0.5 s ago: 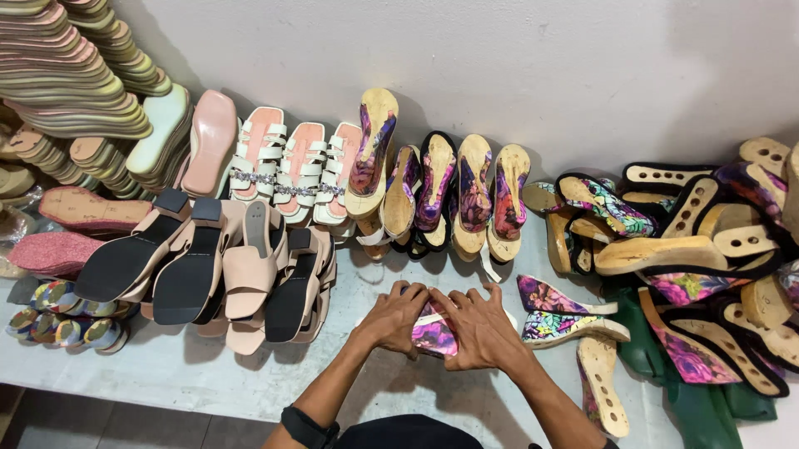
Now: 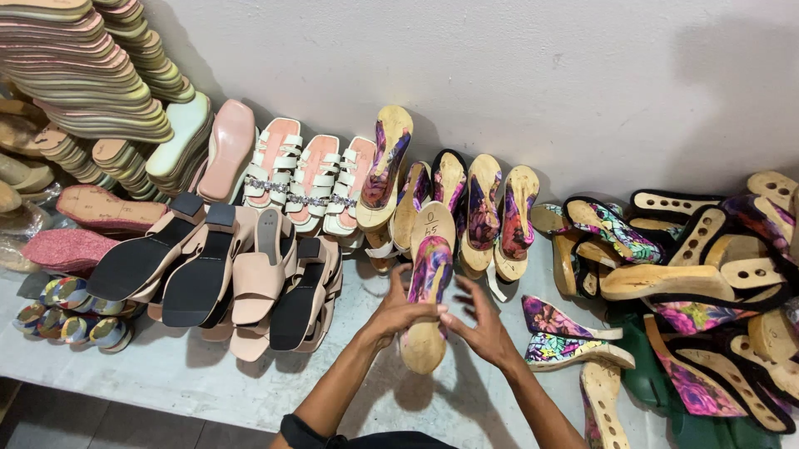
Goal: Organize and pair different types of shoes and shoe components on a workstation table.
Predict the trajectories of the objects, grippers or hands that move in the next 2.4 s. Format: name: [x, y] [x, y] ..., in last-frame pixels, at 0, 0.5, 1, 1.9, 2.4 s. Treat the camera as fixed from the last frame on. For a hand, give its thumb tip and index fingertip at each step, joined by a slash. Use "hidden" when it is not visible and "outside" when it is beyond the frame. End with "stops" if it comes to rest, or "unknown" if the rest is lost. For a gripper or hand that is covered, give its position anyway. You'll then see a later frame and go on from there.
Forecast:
pair of purple floral wooden wedge soles: [428, 284] [431, 260] [444, 200] [432, 179] [429, 183]
left hand: [442, 309]/[407, 267] [444, 267]/[412, 245] [429, 229]/[425, 220] [438, 236]/[418, 204] [439, 237]/[416, 206]
right hand: [443, 319]/[459, 277] [443, 310]/[452, 252] [456, 222]/[454, 196] [440, 192]/[433, 193] [436, 193]/[431, 191]

